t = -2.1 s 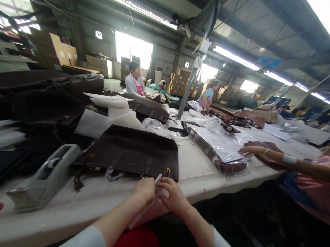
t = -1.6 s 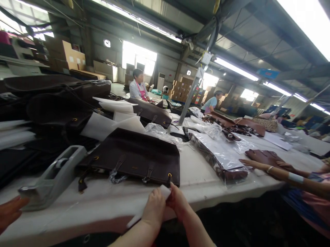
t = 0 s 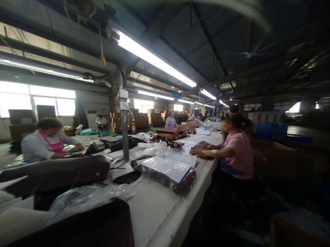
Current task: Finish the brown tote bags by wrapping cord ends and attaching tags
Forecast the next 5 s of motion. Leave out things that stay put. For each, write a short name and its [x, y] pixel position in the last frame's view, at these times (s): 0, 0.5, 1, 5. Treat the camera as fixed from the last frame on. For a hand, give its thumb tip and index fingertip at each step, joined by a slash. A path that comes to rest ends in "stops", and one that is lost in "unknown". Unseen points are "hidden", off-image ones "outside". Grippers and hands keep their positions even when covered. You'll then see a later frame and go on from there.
right hand: [137, 225]/[136, 223] outside outside outside

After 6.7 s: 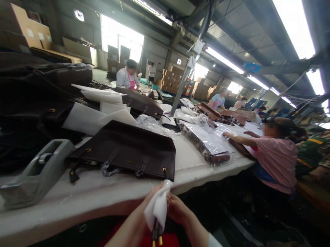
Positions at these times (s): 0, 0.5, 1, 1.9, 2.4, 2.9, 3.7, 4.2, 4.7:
white foam cord-end wrap: [158, 205] [155, 211] [159, 215] [157, 227] [158, 220] [156, 216] [158, 222] [153, 220] [152, 215]
right hand: [165, 197]/[166, 201] [157, 194]/[166, 202] [157, 195]/[154, 199] [169, 196]/[173, 207] [169, 196]/[169, 208] [170, 197]/[171, 207] [156, 187]/[158, 186] [164, 193]/[164, 193] [170, 199]/[161, 192]

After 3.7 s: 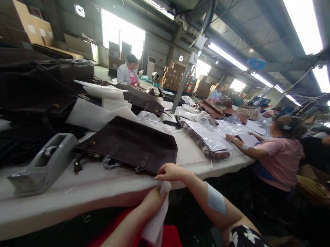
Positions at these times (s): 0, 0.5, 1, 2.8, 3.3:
white foam cord-end wrap: [158, 213] [153, 211] [152, 206] [147, 195] [148, 202]
left hand: [167, 191]/[164, 187] [165, 188]/[164, 192] [165, 183]/[166, 194] [140, 213]/[139, 195] [132, 218]/[142, 198]
right hand: [156, 180]/[158, 180] [164, 186]/[164, 186] [169, 192]/[161, 185] [143, 197]/[138, 211] [153, 203]/[143, 213]

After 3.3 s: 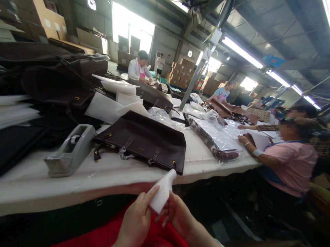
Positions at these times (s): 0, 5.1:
white foam cord-end wrap: [162, 191] [166, 184]
left hand: [148, 204]/[156, 188] [170, 198]/[167, 203]
right hand: [168, 193]/[158, 200] [167, 199]/[169, 208]

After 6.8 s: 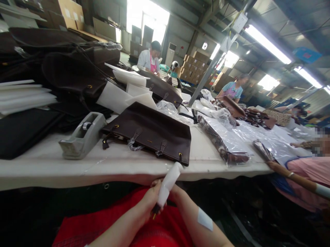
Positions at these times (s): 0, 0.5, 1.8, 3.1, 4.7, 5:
white foam cord-end wrap: [170, 181] [171, 179] [170, 181] [176, 186] hidden hidden

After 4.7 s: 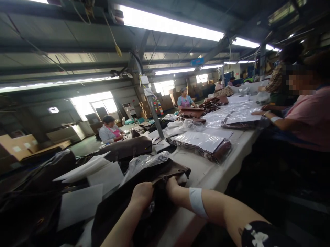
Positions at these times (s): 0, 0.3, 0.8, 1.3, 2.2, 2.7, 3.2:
dark brown leather tote bag: [135, 198] [135, 198] [137, 197] [137, 201] [135, 201] [136, 207] [138, 216]
left hand: [153, 186]/[151, 192] [151, 186]/[149, 192] [153, 188]/[150, 194] [155, 198]/[152, 200] [151, 200]/[150, 203] [150, 204]/[153, 209] [166, 215]/[158, 205]

